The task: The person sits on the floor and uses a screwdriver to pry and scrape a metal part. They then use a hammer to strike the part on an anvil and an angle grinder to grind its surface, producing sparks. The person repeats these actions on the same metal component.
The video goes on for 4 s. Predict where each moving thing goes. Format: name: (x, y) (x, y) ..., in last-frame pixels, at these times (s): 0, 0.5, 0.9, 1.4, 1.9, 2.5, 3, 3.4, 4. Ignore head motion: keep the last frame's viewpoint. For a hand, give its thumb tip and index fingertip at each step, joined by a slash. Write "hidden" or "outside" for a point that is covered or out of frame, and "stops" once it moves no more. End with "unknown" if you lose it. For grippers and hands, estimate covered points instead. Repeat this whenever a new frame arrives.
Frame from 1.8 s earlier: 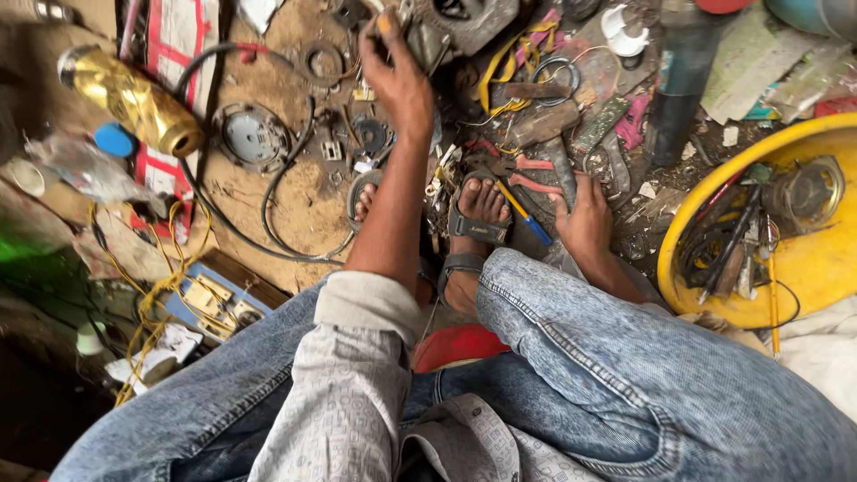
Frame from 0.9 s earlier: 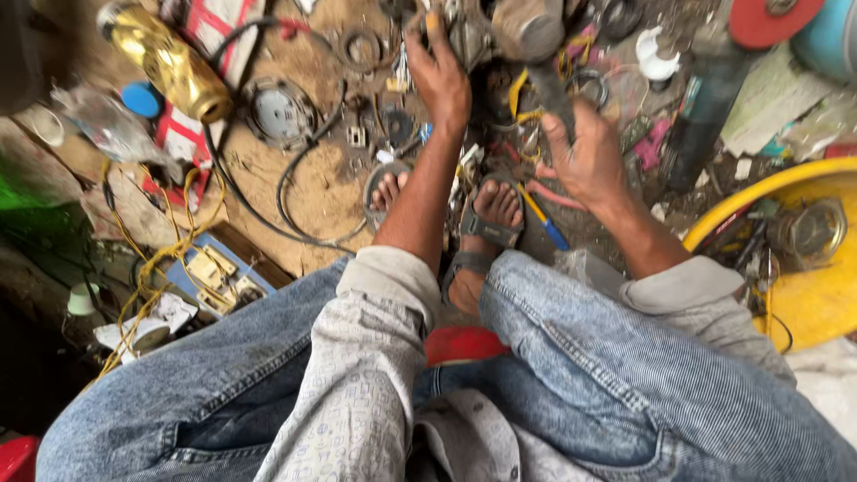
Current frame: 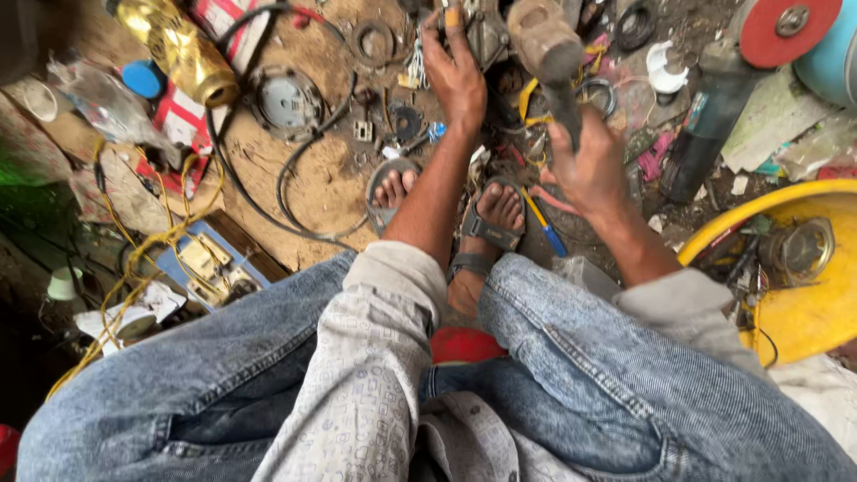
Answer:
heavy hammer with dark handle: (554, 74) (537, 72) (643, 119) (619, 189) stops
dark grey cast metal part: (482, 32) (482, 35) (475, 66) (446, 184) (431, 481) outside outside outside outside
yellow screwdriver with blue handle: (541, 220) (541, 220) (541, 220) (541, 220) (541, 220) (634, 341) (501, 362) (498, 377) (505, 394)
left hand: (450, 24)/(445, 16) (454, 20)/(445, 15) (441, 48)/(443, 40) (388, 186)/(409, 131) outside/(430, 432) outside outside outside outside
right hand: (553, 122)/(559, 125) (537, 119)/(556, 127) (624, 157)/(639, 157) (627, 241)/(640, 223) (809, 377)/(830, 338) outside outside outside outside

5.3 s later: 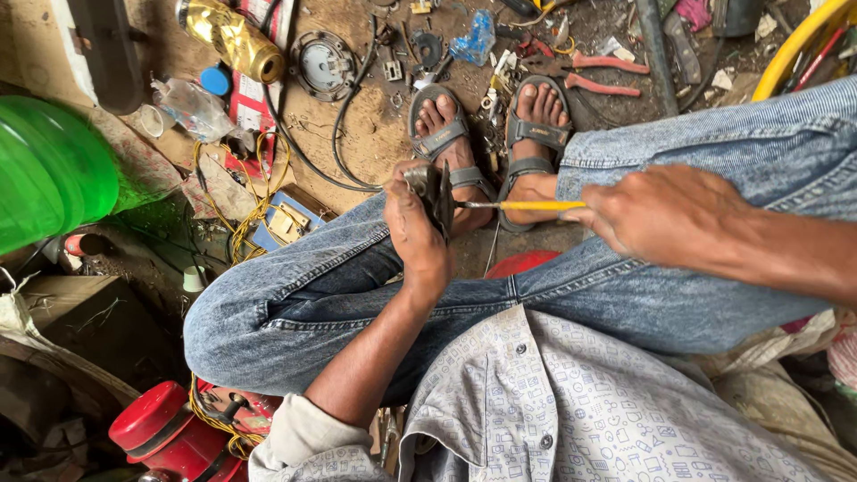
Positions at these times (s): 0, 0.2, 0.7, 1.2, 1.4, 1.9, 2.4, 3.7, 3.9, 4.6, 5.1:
dark grey cast metal part: (434, 198) (449, 199) (435, 194) (410, 111) (412, 11) hidden hidden outside outside outside outside
yellow screwdriver with blue handle: (549, 205) (556, 207) (548, 189) (637, 13) (598, 42) (609, 50) stops
left hand: (395, 186)/(432, 172) (402, 177)/(442, 180) (392, 161)/(431, 156) (396, 79)/(398, 80) outside/(404, 1) unknown
right hand: (588, 220)/(612, 217) (591, 223)/(612, 212) (569, 206)/(604, 196) (670, 37)/(676, 32) (618, 55)/(625, 32) outside outside (581, 11)/(575, 5) outside outside outside

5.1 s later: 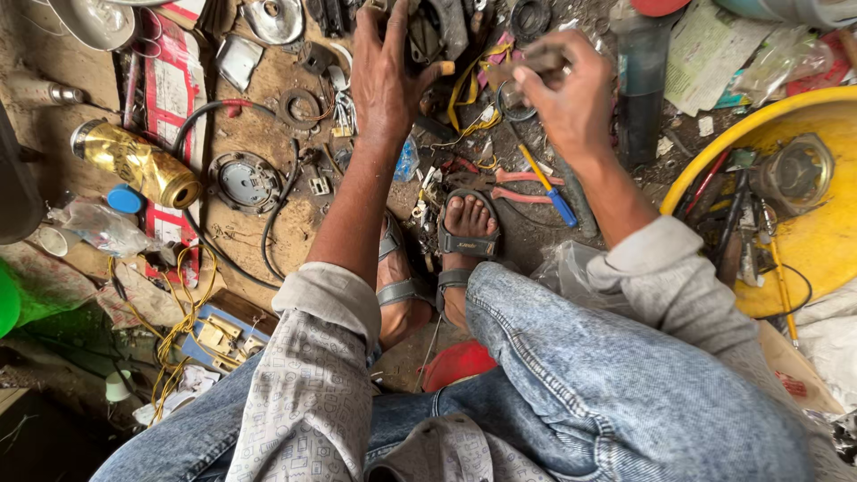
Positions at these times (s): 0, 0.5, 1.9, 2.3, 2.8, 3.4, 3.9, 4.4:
heavy hammer with dark handle: (568, 181) hidden hidden hidden (567, 109) (557, 128) (563, 119) (543, 129)
dark grey cast metal part: (420, 32) (430, 37) (453, 56) (448, 52) (457, 58) (452, 63) (450, 68) (441, 71)
rusty steel chisel: (525, 67) (481, 38) (479, 53) (476, 44) (482, 46) (478, 52) (475, 58) (470, 61)
left hand: (438, 73)/outside (456, 75)/outside (474, 67)/(474, 21) (473, 60)/(480, 26) (467, 62)/(482, 27) (464, 59)/(475, 31) (462, 70)/(474, 37) (456, 67)/(469, 42)
right hand: (519, 72)/(529, 54) (470, 52)/(484, 23) (463, 63)/(474, 34) (473, 90)/(500, 19) (559, 151)/(583, 129) (546, 148)/(557, 120) (544, 148)/(549, 146) (535, 151)/(539, 137)

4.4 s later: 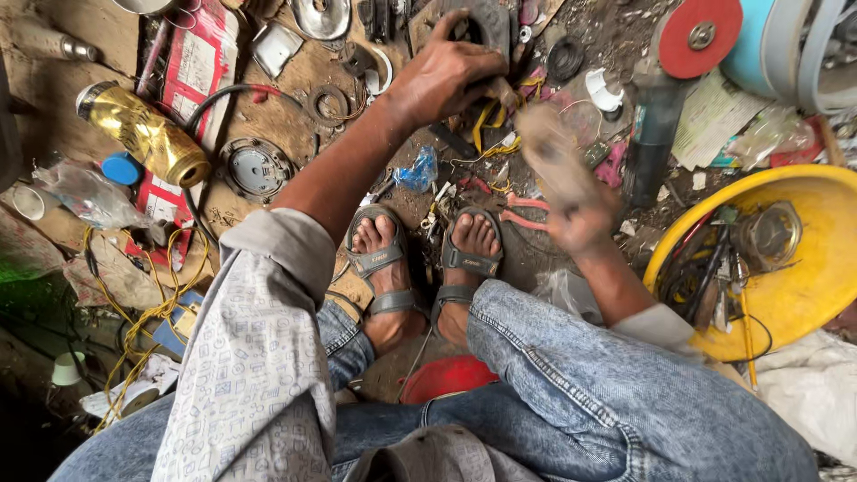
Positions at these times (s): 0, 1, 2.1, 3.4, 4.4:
heavy hammer with dark handle: (560, 163) (527, 146) (550, 194) (523, 159) (569, 176)
dark grey cast metal part: (471, 94) hidden (453, 72) hidden (469, 79)
rusty steel chisel: (501, 90) (479, 80) (467, 51) (481, 74) (466, 50)
left hand: (486, 92)/(503, 71) (483, 95)/(499, 77) (475, 71)/(482, 42) (479, 85)/(487, 55) (474, 68)/(486, 47)
right hand: (552, 184)/(558, 170) (536, 181)/(541, 167) (550, 217)/(557, 200) (541, 185)/(564, 136) (566, 209)/(568, 194)

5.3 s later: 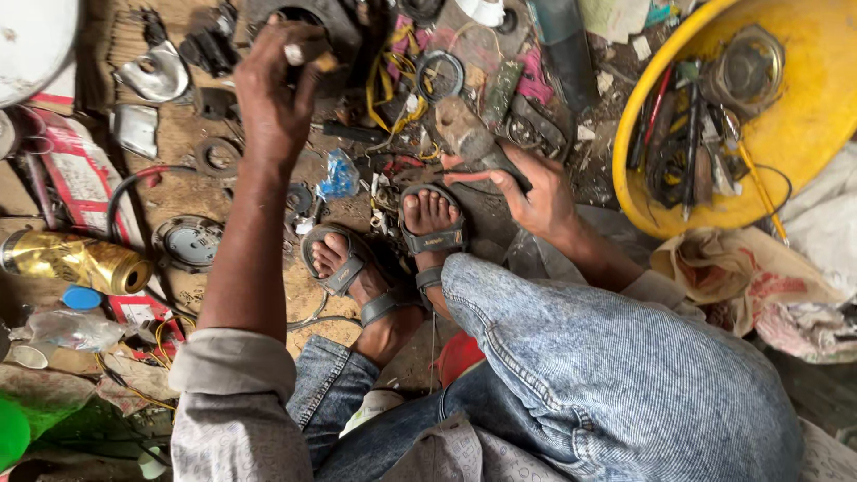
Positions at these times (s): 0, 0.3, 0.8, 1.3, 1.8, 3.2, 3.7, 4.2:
heavy hammer with dark handle: (479, 145) (491, 138) (474, 132) (328, 138) (418, 154) (346, 133) (360, 115) (360, 137)
rusty steel chisel: (301, 52) (298, 43) (302, 49) (307, 68) (298, 51) hidden hidden (330, 67)
left hand: (315, 56)/(318, 31) (316, 44)/(319, 35) (311, 55)/(310, 19) (323, 65)/(316, 40) (313, 61)/(309, 33) (327, 55)/(330, 42) (338, 58)/(335, 38) (327, 60)/(330, 39)
right hand: (496, 170)/(498, 140) (503, 167)/(507, 135) (490, 164)/(494, 128) (379, 170)/(363, 111) (437, 180)/(441, 154) (391, 169)/(385, 114) (393, 151)/(388, 102) (398, 166)/(392, 120)

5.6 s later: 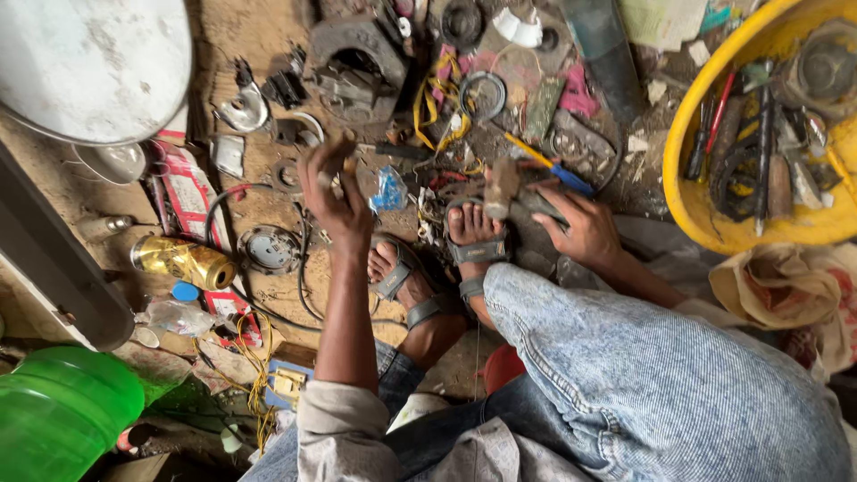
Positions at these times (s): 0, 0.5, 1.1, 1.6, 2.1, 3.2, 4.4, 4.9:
heavy hammer with dark handle: (520, 197) (531, 162) (535, 169) (530, 151) (464, 114) (494, 88) (479, 64) (503, 80)
dark grey cast metal part: (348, 91) (382, 83) (397, 81) (408, 94) hidden hidden hidden hidden
rusty steel chisel: (337, 185) (377, 52) (404, 54) (414, 74) hidden (415, 63) (411, 45) (415, 59)
left hand: (344, 156)/(341, 143) (386, 58)/(384, 41) (400, 64)/(399, 41) (409, 74)/(404, 52) (410, 84)/(409, 56) (410, 74)/(402, 46) (408, 68)/(397, 43) (406, 62)/(393, 39)
right hand: (539, 219)/(543, 189) (544, 184)/(553, 157) (550, 195)/(557, 169) (540, 172)/(547, 145) (481, 140)/(472, 110) (506, 131)/(499, 119) (502, 130)/(495, 127) (500, 120)/(488, 107)

